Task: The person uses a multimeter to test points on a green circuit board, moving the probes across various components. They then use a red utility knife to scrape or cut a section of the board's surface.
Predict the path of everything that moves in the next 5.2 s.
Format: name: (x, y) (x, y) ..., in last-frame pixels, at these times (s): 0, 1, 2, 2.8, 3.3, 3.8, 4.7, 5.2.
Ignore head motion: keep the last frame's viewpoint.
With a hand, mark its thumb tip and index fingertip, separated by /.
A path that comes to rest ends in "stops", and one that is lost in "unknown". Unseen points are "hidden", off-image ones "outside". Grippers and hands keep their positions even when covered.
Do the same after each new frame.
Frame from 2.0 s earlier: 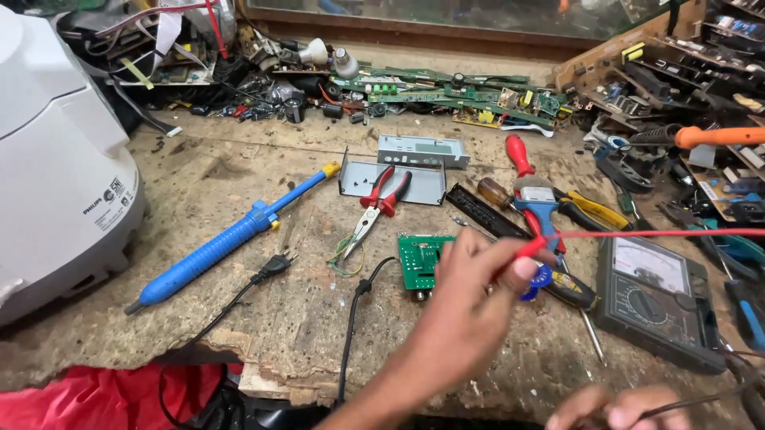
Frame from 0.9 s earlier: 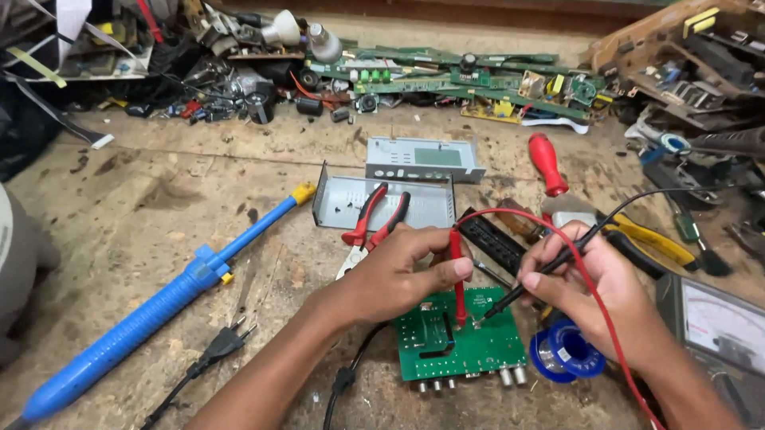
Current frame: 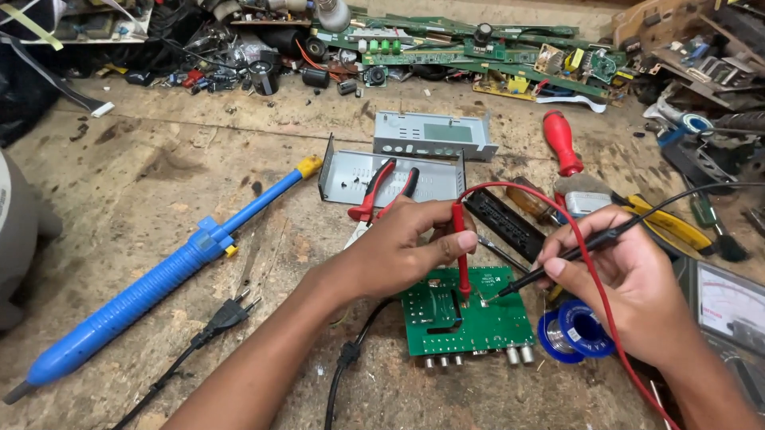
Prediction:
red multimeter probe: (461, 252) (456, 258) (467, 263) (466, 264) (465, 265) (454, 260) (453, 260) (431, 243)
black multimeter probe: (551, 266) (550, 270) (539, 283) (539, 283) (537, 284) (549, 282) (548, 282) (522, 300)
left hand: (478, 240)/(474, 249) (471, 249)/(467, 254) (477, 255)/(475, 264) (476, 255)/(481, 255) (476, 255)/(467, 266) (470, 247)/(468, 255) (468, 247)/(457, 259) (452, 234)/(429, 250)
right hand: (553, 266)/(572, 246) (546, 272)/(566, 250) (533, 290)/(545, 276) (530, 291)/(542, 277) (530, 291)/(542, 276) (541, 283)/(559, 264) (538, 287)/(556, 264) (514, 311)/(534, 296)

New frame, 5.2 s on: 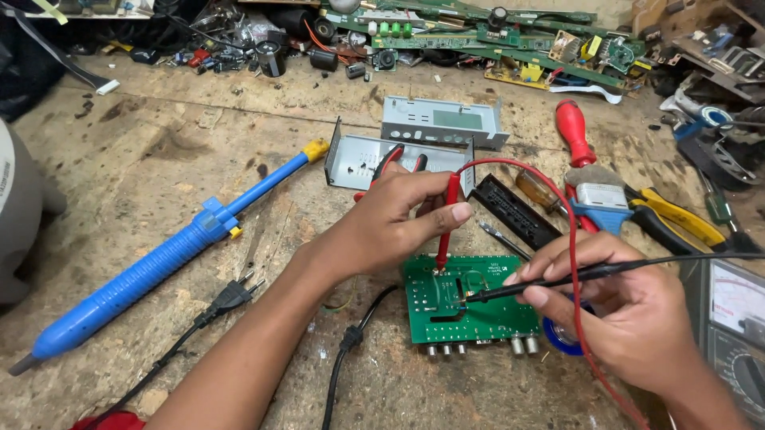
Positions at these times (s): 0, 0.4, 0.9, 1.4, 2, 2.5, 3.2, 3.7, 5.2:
red multimeter probe: (447, 222) (445, 222) (442, 223) (443, 223) (441, 221) (455, 234) (464, 240) (465, 243) (440, 220)
black multimeter probe: (540, 283) (521, 300) (508, 308) (508, 308) (507, 309) (559, 283) (563, 281) (561, 281) (502, 311)
left hand: (470, 213)/(444, 230) (467, 211)/(451, 225) (465, 210)/(448, 228) (466, 211)/(450, 226) (465, 210)/(442, 227) (474, 221)/(468, 235) (481, 227)/(473, 242) (484, 230)/(479, 240) (459, 211)/(438, 227)
right hand: (531, 294)/(553, 280) (518, 316)/(537, 303) (502, 326)/(524, 316) (498, 323)/(521, 321) (498, 323)/(522, 320) (564, 285)/(587, 282) (563, 282)/(591, 281) (559, 281)/(588, 283) (491, 327)/(511, 318)

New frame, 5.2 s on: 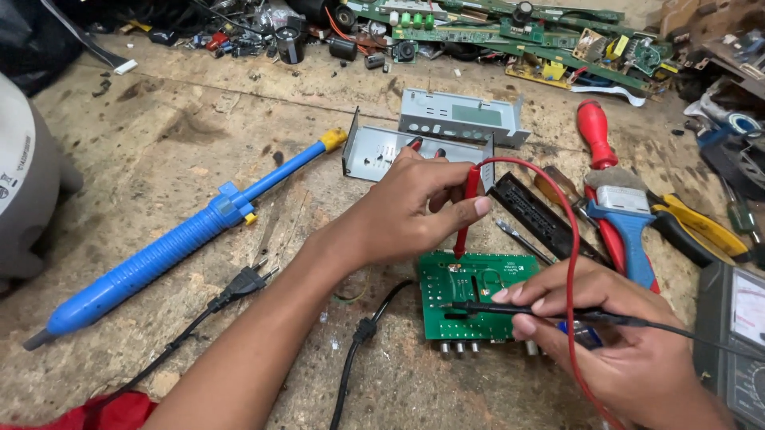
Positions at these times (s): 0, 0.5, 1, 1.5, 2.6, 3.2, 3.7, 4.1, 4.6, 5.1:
red multimeter probe: (466, 215) (466, 214) (470, 215) (489, 238) (476, 218) (475, 220) (475, 219) (492, 237) (499, 245) (497, 243)
black multimeter probe: (528, 311) (533, 310) (548, 309) (589, 287) (566, 269) (566, 266) (569, 265) (595, 272) stops
left hand: (489, 206)/(462, 223) (491, 204)/(470, 221) (495, 204)/(472, 223) (512, 224)/(489, 240) (499, 208)/(476, 221) (502, 206)/(477, 222) (499, 206)/(472, 221) (517, 223)/(497, 239) (525, 238)/(514, 243) (523, 237)/(509, 240)
right hand: (516, 326)/(538, 318) (521, 325)/(542, 317) (537, 320)/(557, 311) (582, 282)/(596, 271) (559, 281)/(573, 264) (556, 278)/(572, 261) (557, 276)/(571, 256) (589, 268)/(615, 241) (586, 271)/(604, 247) (587, 275)/(609, 247)

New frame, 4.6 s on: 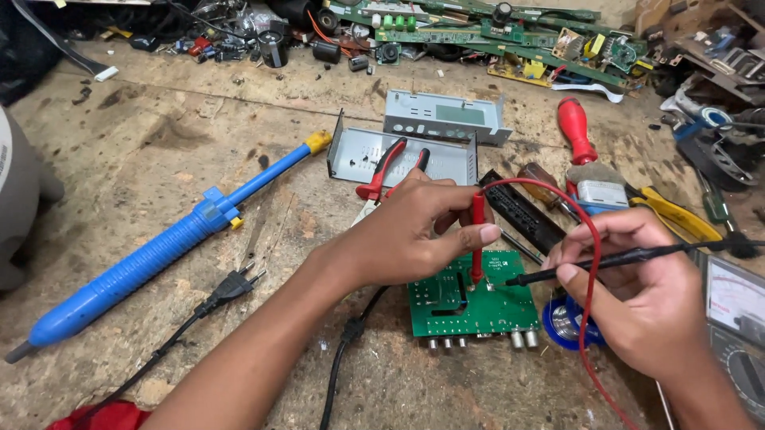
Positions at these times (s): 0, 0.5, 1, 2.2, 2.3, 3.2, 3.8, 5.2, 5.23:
red multimeter probe: (477, 241) (475, 240) (473, 239) (473, 240) (473, 240) (472, 238) (472, 239) (485, 257) (486, 261)
black multimeter probe: (570, 270) (571, 270) (570, 271) (593, 257) (591, 256) (567, 277) (567, 294) (570, 272) (570, 272)
left hand: (500, 234)/(492, 239) (498, 233)/(488, 236) (495, 232)/(480, 239) (494, 236)/(458, 244) (496, 236)/(459, 244) (493, 235)/(466, 243) (493, 236)/(472, 243) (503, 250)/(491, 252) (505, 254)/(488, 255)
right hand: (563, 264)/(580, 240) (565, 268)/(585, 240) (566, 269)/(583, 241) (580, 249)/(600, 225) (581, 247)/(598, 225) (563, 273)/(581, 245) (561, 290)/(567, 259) (559, 269)/(575, 244) (559, 269)/(574, 245)

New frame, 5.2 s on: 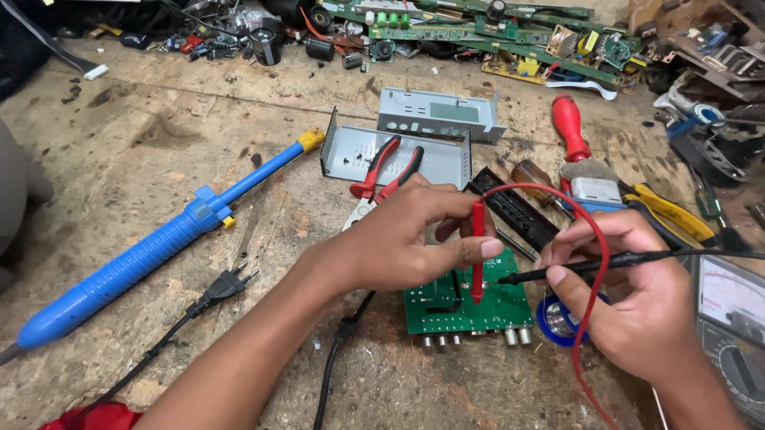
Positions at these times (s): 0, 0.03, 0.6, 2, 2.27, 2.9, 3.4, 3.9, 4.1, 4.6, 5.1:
red multimeter probe: (478, 254) (480, 258) (478, 264) (468, 240) stops
left hand: (496, 247)/(485, 250) (498, 251)/(481, 253) (500, 261)/(461, 268) (487, 238)/(468, 242) (488, 239)/(469, 241) (490, 239)/(469, 242) (490, 237)/(458, 243) (490, 235)/(470, 240) (489, 235)/(471, 239) (486, 233)/(469, 240) (488, 235)/(463, 244)

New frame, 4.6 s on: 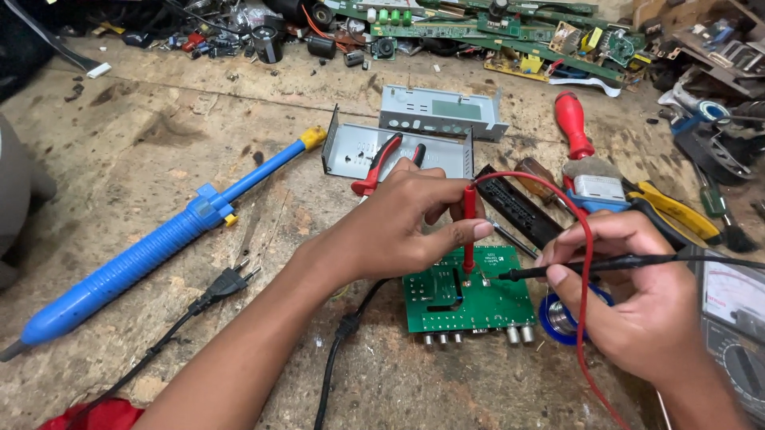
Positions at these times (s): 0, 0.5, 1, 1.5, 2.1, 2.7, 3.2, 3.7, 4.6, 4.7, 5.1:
red multimeter probe: (469, 233) (470, 234) (471, 236) (475, 238) (473, 238) (472, 238) (476, 241) (484, 264) (474, 241) stops
left hand: (487, 230)/(470, 237) (489, 232)/(464, 241) (492, 235)/(471, 236) (496, 240)/(464, 243) (492, 238)/(465, 244) (490, 238)/(468, 240) (499, 243)/(480, 237) (509, 264)/(480, 265) (495, 243)/(472, 240) (494, 242)/(476, 241) (491, 237)/(469, 235)
right hand: (552, 268)/(570, 242) (555, 268)/(570, 242) (553, 268)/(568, 241) (555, 265)/(571, 234) (560, 254)/(582, 222) (553, 264)/(576, 226) (554, 268)/(558, 241) (544, 285)/(543, 258) (551, 265)/(559, 246) (549, 266)/(555, 248) (548, 266)/(552, 249)

